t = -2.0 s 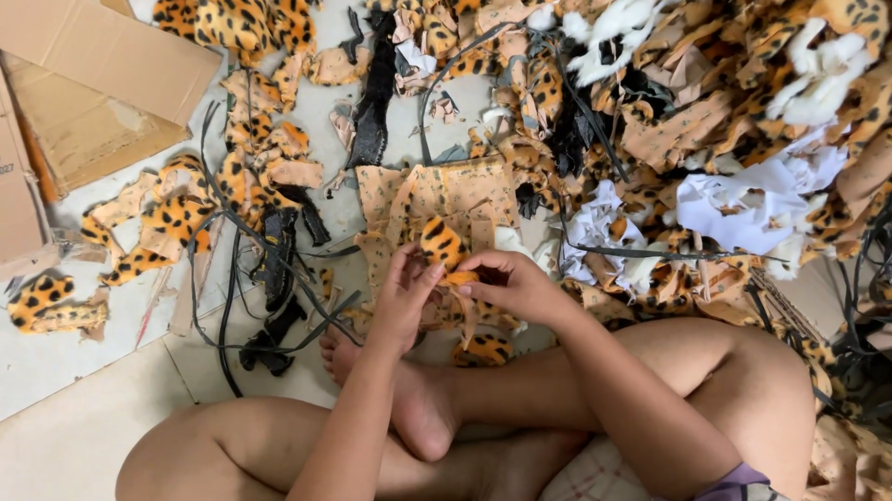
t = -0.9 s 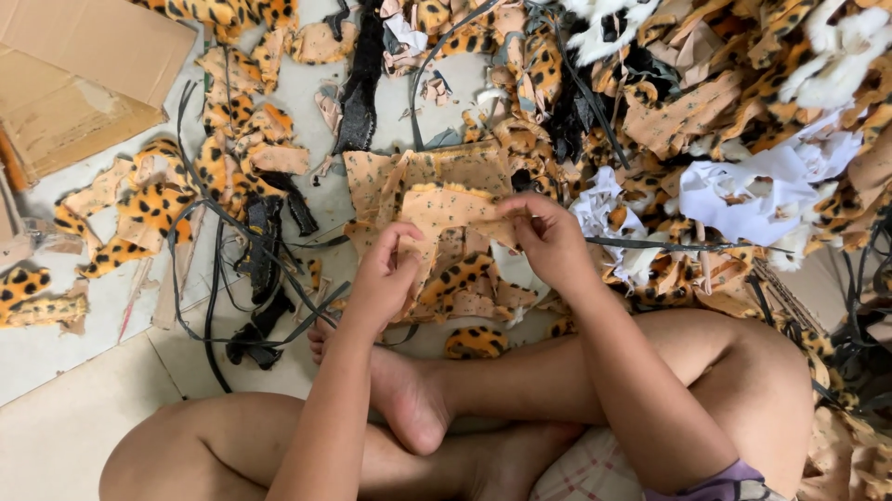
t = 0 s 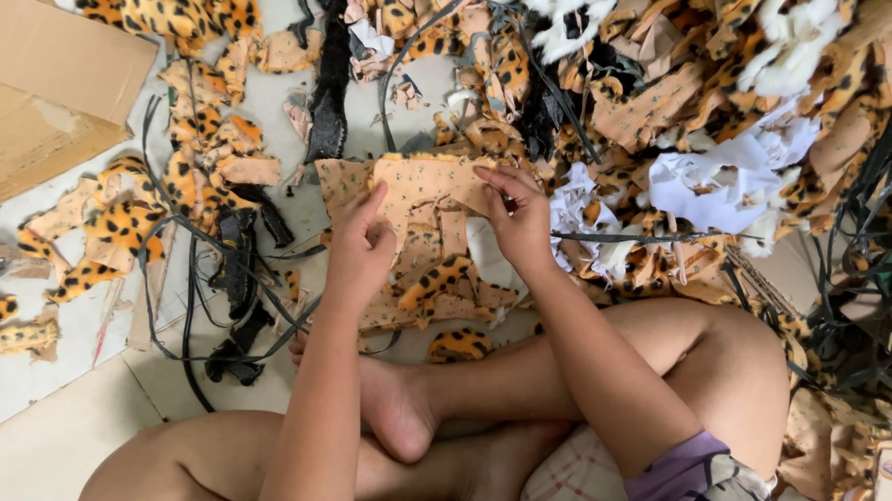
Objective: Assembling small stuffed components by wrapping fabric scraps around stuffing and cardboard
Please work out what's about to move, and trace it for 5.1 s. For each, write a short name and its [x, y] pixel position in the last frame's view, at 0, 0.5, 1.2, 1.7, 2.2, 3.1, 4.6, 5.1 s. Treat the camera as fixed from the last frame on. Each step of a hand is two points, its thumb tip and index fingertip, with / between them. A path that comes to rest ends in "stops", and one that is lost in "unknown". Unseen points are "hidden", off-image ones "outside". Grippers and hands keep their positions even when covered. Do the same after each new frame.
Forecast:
long leopard-print fabric scrap: [433, 182] [453, 181] [458, 178] [453, 177] [435, 169] [419, 173] stops
narrow leopard-print fabric strip: [435, 281] [435, 281] [435, 281] [435, 281] [435, 281] [424, 291] [407, 236] [402, 230]
left hand: [381, 228]/[379, 183] [417, 173]/[445, 155] [436, 172]/[438, 151] [425, 203]/[415, 199] [378, 174]/[367, 165] [396, 239]/[385, 210] [413, 281]/[403, 262] [409, 274]/[404, 262]
right hand: [489, 189]/[479, 169] [484, 223]/[470, 211] [481, 248]/[476, 237] [426, 271]/[443, 211] [424, 262]/[443, 207] [449, 290]/[442, 266] [440, 248]/[438, 239] [455, 336]/[459, 328]

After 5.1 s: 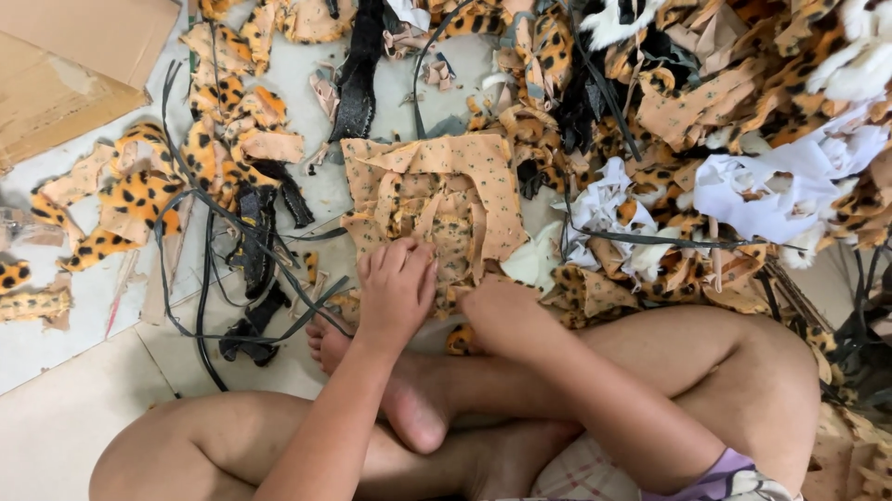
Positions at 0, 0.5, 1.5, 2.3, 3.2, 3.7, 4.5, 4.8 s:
left hand: [435, 262]/[430, 249] [448, 253]/[460, 242] [453, 233]/[438, 189] [454, 237]/[441, 191] [456, 230]/[441, 188] [503, 238]/[490, 192] [556, 214]/[546, 203] [585, 304]/[566, 269]
right hand: [476, 328]/[480, 320] [466, 245]/[463, 236] [439, 246]/[445, 195] [442, 245]/[443, 199] [482, 226]/[481, 198] [585, 274]/[591, 269] [631, 191]/[642, 196] [550, 205]/[539, 207]

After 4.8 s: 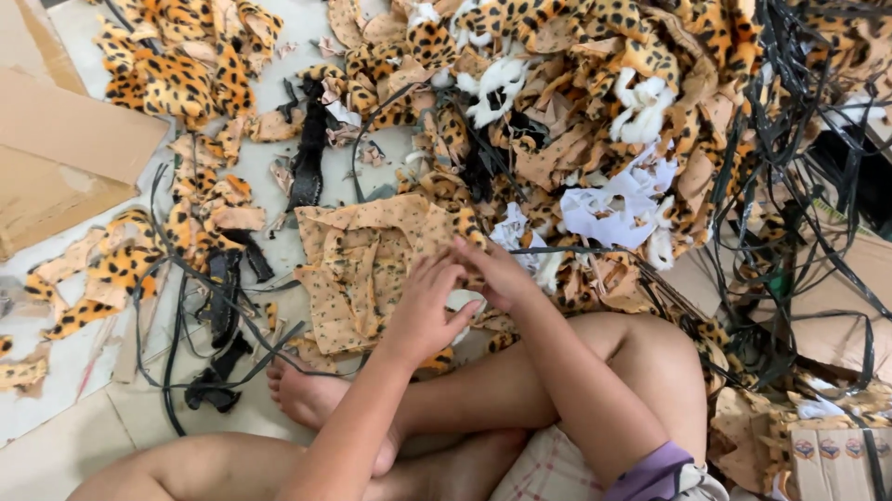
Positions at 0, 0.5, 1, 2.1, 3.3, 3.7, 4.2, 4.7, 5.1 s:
squarish leopard-print fabric scrap: [467, 231] [396, 283] [369, 239] [377, 242] stops
wide leopard-print fabric scrap: hidden hidden hidden hidden hidden hidden hidden [509, 191] [398, 316]
left hand: [485, 305]/[467, 279] [373, 286]/[373, 285] [351, 267]/[329, 238] [369, 266]/[360, 234] [372, 263]/[361, 234] [503, 235]/[504, 194] [532, 190]/[545, 147] [465, 194]/[510, 216] [384, 307]/[382, 293]
right hand: [454, 235]/[453, 242] [420, 272]/[422, 259] [395, 253]/[394, 241] [373, 269]/[368, 238] [380, 268]/[372, 236] [518, 191]/[528, 153] [567, 171]/[567, 157] [523, 206]/[525, 207] [434, 321]/[433, 321]

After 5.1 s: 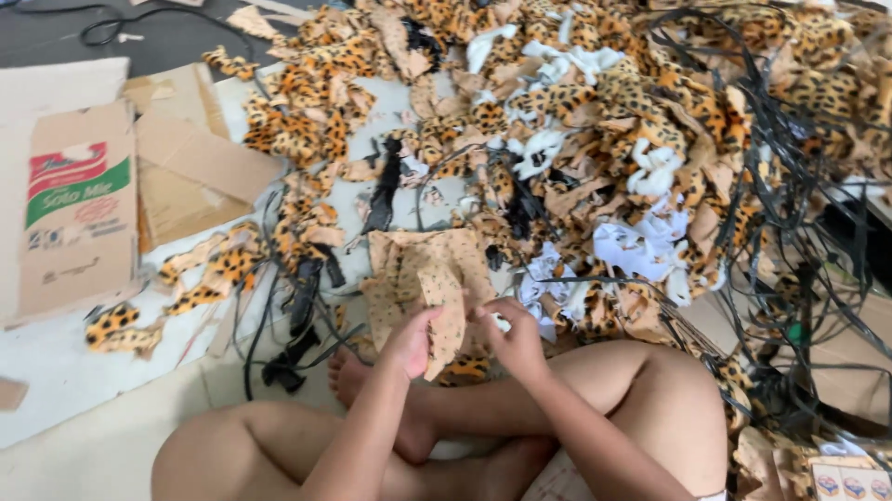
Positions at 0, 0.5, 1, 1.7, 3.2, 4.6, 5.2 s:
wide leopard-print fabric scrap: [445, 320] [438, 347] [422, 313] [419, 314] [437, 315] stops
left hand: [434, 309]/[432, 300] [427, 345]/[424, 329] [415, 303]/[408, 294] [396, 318]/[381, 294] [427, 321]/[412, 288] [428, 317]/[424, 287] [451, 305]/[451, 272]
right hand: [479, 314]/[478, 315] [464, 308]/[463, 306] [435, 317]/[437, 301] [453, 315]/[455, 294] [431, 314]/[436, 277] [433, 309]/[436, 275] [448, 305]/[447, 275]

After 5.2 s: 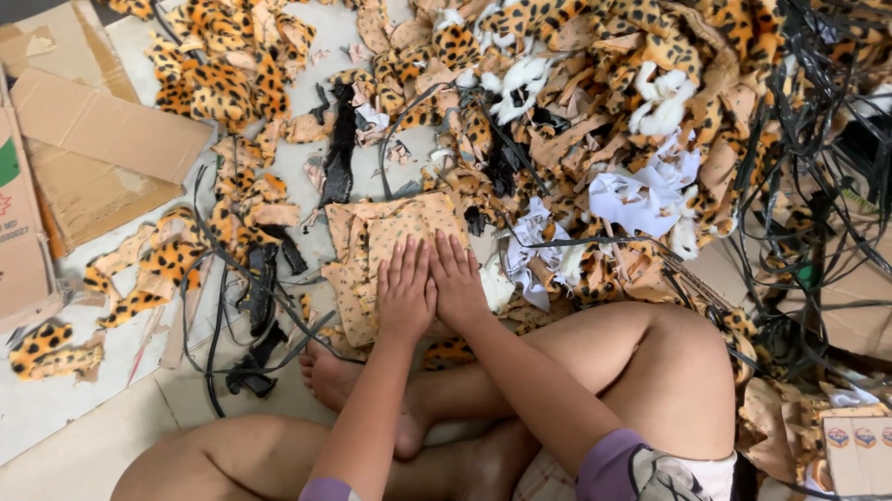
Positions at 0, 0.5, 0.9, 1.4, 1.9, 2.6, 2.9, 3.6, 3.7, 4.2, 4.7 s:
ragged white fabric scrap: [531, 246] [531, 246] [531, 246] [531, 246] [532, 258] [593, 164] [496, 208] [399, 259] [397, 245] [396, 244] [395, 226]
left hand: [431, 283]/[428, 246] [433, 280]/[423, 244] [434, 281]/[423, 246] [502, 265]/[498, 222] [514, 271]/[508, 249] [503, 250]/[503, 223] [400, 257]/[408, 231] [382, 276]/[368, 251] [369, 272]/[344, 247] [356, 272]/[341, 251] [366, 268]/[365, 251]
right hand: [429, 281]/[425, 246] [432, 280]/[426, 241] [434, 282]/[425, 244] [515, 217]/[505, 192] [534, 239]/[509, 233] [584, 169]/[596, 148] [500, 222]/[512, 183] [429, 253]/[425, 237] [435, 233]/[433, 219] [429, 244]/[427, 229] [421, 244]/[411, 230]

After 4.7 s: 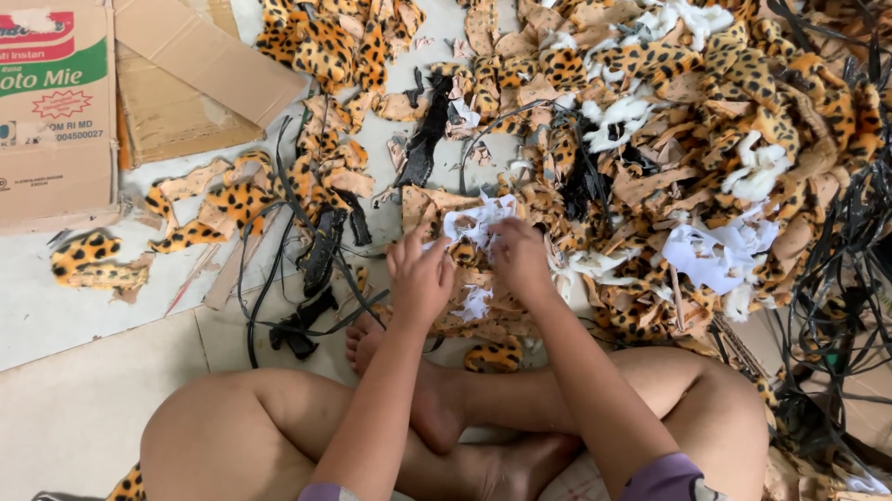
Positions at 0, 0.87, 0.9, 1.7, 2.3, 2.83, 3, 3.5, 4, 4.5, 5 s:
left hand: [444, 258]/[447, 241] [447, 281]/[454, 265] [448, 282]/[452, 267] [446, 282]/[442, 272] [422, 287]/[426, 282] [420, 288]/[422, 287] [420, 291]/[422, 288] [470, 323]/[478, 297] [478, 319]/[475, 288] [467, 294]/[458, 258] [464, 289]/[456, 257]
right hand: [495, 248]/[488, 232] [472, 312]/[486, 280] [471, 314]/[488, 284] [527, 295]/[519, 280] [491, 314]/[498, 312] [527, 295]/[524, 288] [531, 297]/[522, 290] [503, 315]/[494, 304] [485, 304]/[495, 281] [469, 288]/[480, 256] [467, 287]/[479, 257]

